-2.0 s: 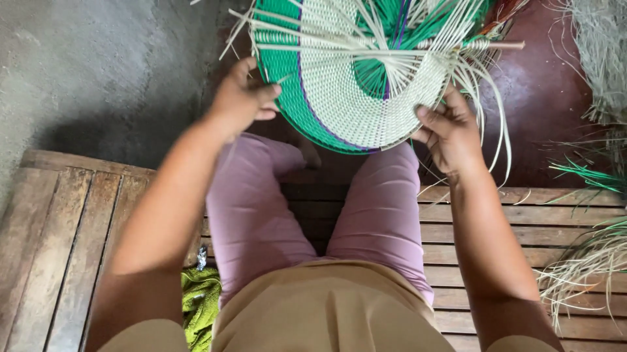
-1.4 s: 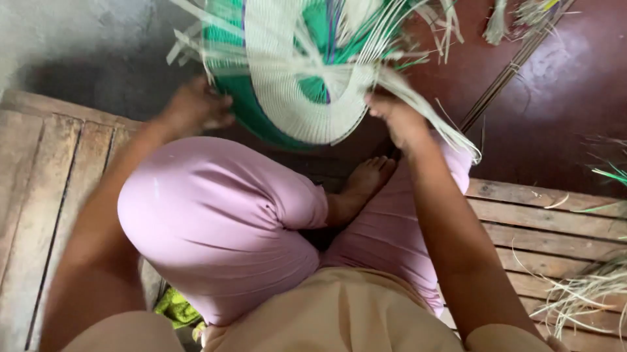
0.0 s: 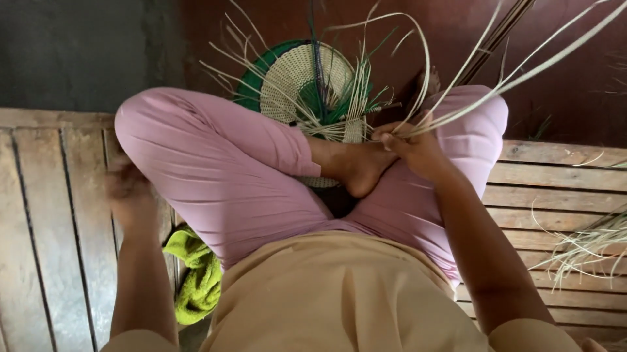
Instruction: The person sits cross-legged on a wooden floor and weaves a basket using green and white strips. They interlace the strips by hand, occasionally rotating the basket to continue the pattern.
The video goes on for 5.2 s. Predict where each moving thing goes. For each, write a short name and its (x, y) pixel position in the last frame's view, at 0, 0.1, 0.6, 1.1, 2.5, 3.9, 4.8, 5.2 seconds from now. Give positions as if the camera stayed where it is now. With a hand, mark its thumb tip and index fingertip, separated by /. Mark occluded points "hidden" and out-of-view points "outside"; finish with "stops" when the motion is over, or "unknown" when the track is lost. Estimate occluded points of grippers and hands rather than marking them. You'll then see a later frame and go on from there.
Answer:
green and white woven fan-shaped basket: (309, 108) (311, 114) (311, 128) stops
left hand: (139, 172)/(126, 159) (141, 152)/(139, 148) (346, 137)/(342, 140) (350, 145)/(349, 140) (356, 145)/(355, 142) (353, 143)/(353, 137) (355, 148)/(355, 133) (354, 145)/(353, 139)
right hand: (383, 136)/(376, 134) (387, 141)/(380, 136) (360, 143)/(360, 138) (357, 138)/(371, 132) (362, 127)/(381, 124) (361, 139)/(384, 138) (369, 119)/(368, 116) (363, 143)/(367, 132)

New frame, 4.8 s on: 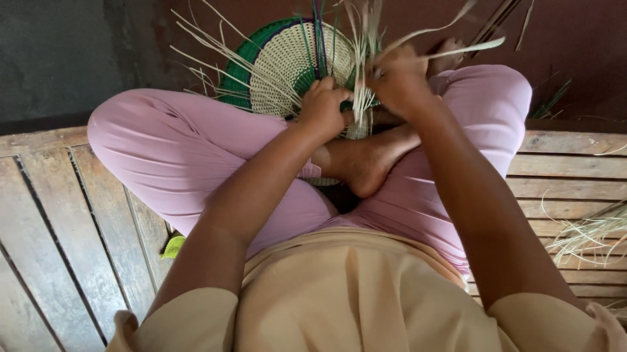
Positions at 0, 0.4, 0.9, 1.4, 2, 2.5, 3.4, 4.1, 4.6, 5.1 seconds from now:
green and white woven fan-shaped basket: (297, 92) (298, 95) (297, 91) (301, 96) (301, 94) (302, 94) (303, 93) (304, 97) (311, 100) (309, 96)
left hand: (353, 114)/(353, 95) (352, 110)/(351, 102) (350, 112)/(352, 94) (350, 111)/(344, 111) (353, 112)/(349, 100) (354, 107)/(349, 101) (356, 109)/(349, 100) (362, 78)/(359, 72) (371, 43)/(369, 43) (359, 15)/(358, 21)
right hand: (371, 79)/(370, 74) (363, 109)/(369, 95) (361, 117)/(377, 115) (364, 105)/(380, 100) (374, 92)/(383, 91) (367, 98)/(375, 97) (375, 102)/(376, 106) (390, 53)/(381, 53) (439, 34)/(376, 53) (391, 74)/(406, 65)

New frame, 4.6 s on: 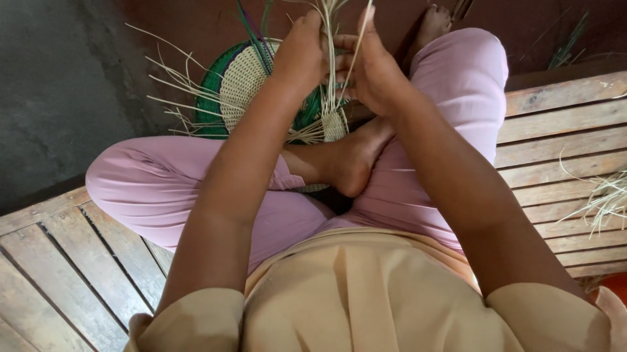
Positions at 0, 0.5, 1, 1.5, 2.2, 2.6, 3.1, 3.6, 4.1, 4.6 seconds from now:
green and white woven fan-shaped basket: (274, 108) (274, 104) (272, 105) (273, 104) (272, 103) (263, 109) (258, 109) (259, 106) (266, 102) (266, 103)
left hand: (324, 36)/(321, 37) (307, 11)/(308, 17) (307, 7)/outside (302, 4)/(305, 3) (295, 2)/(301, 1) outside (266, 79)/(255, 96) (310, 111)/(309, 91) (309, 111)/(315, 102) (316, 110)/(317, 110)
right hand: (375, 12)/(323, 46) (343, 64)/(357, 51) (348, 62)/(360, 44) outside (505, 74)/(505, 70) (539, 101)/(550, 71) (313, 69)/(306, 72) (332, 98)/(322, 91) (331, 107)/(335, 103) (333, 102)/(335, 103)

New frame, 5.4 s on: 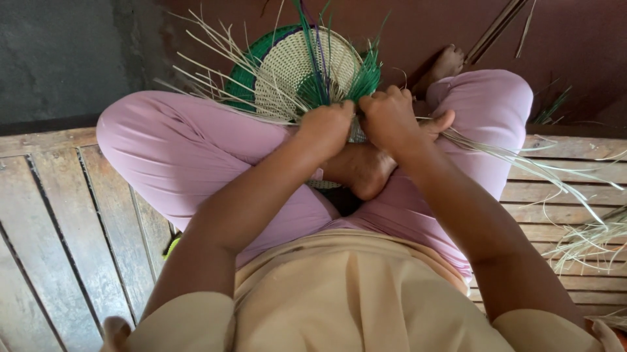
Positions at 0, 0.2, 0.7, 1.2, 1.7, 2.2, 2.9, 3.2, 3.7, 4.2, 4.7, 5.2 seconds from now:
green and white woven fan-shaped basket: (302, 98) (302, 98) (303, 99) (302, 101) (302, 102) (301, 99) (300, 98) (301, 96) (300, 96) (301, 98) (288, 99) (267, 89)
left hand: (343, 117)/(344, 113) (336, 112)/(338, 111) (345, 120)/(349, 115) (339, 127)/(334, 121) (360, 148)/(368, 79) (345, 105)/(345, 101) (347, 108)/(345, 114) (350, 111)/(346, 121) (349, 108)/(348, 113) (350, 109)/(352, 110) (340, 111)/(337, 108) (323, 79)/(315, 69)
right hand: (368, 117)/(368, 112) (366, 116)/(368, 113) (366, 117)/(367, 116) (367, 117)/(371, 115) (358, 119)/(354, 111) (357, 107)/(361, 97) (365, 111)/(367, 110) (367, 111)/(368, 110) (366, 109)/(368, 109) (405, 153)/(407, 143) (381, 128)/(391, 115) (389, 111)/(386, 100)

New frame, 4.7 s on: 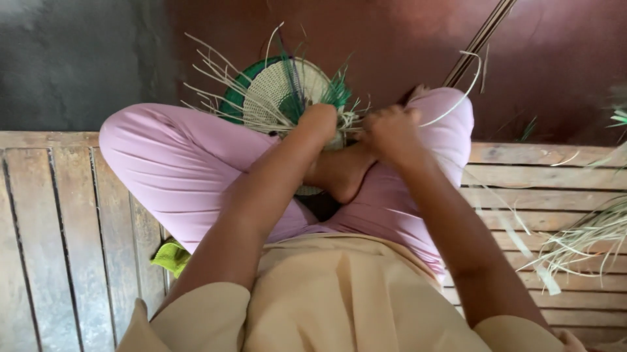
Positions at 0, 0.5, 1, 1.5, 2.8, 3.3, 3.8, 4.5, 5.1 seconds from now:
green and white woven fan-shaped basket: (286, 115) (268, 103) (342, 103) (415, 272) (371, 190) (378, 192) (387, 217) (393, 215) (395, 219)
left hand: (330, 126)/(328, 126) (314, 96)/(307, 90) (345, 110)/(335, 84) (397, 266)/(407, 257) (368, 197)/(370, 182) (391, 200)/(386, 180) (407, 227)/(405, 191) (424, 225)/(453, 202) (444, 159)/(434, 166)
right hand: (363, 135)/(371, 125) (368, 120)/(365, 112) (506, 260)/(473, 246) (434, 288)/(450, 276) (509, 187)/(514, 175) (576, 216)/(591, 195) (461, 240)/(465, 231) (453, 192)/(462, 188) (602, 237)/(604, 195)

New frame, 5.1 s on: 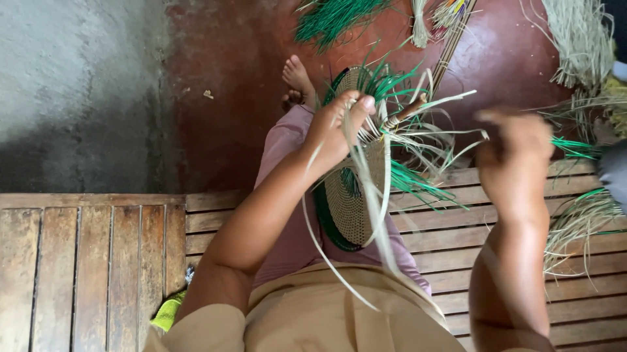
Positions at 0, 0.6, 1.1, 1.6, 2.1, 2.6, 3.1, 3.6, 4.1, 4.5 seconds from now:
green and white woven fan-shaped basket: (353, 158) (365, 144) (375, 152) (366, 152) (354, 163) (345, 163) (344, 159) (343, 159) (337, 160) (335, 160)
left hand: (369, 100)/(370, 116) (159, 53)/(164, 52) (296, 153)/(296, 157) (378, 140)/(352, 121) (326, 142)/(304, 116) (267, 236)/(272, 229) (353, 128)/(356, 121) (357, 132)/(353, 127) (345, 128)/(343, 123) (342, 126)/(343, 117)
right hand: (496, 148)/(478, 114) (420, 135)/(421, 115) (431, 112)/(415, 93) (422, 121)/(415, 111) (391, 157)/(395, 128) (387, 151)/(384, 124) (380, 157)/(375, 125) (381, 160)/(376, 126) (374, 160)/(369, 125) (371, 158)/(363, 125)

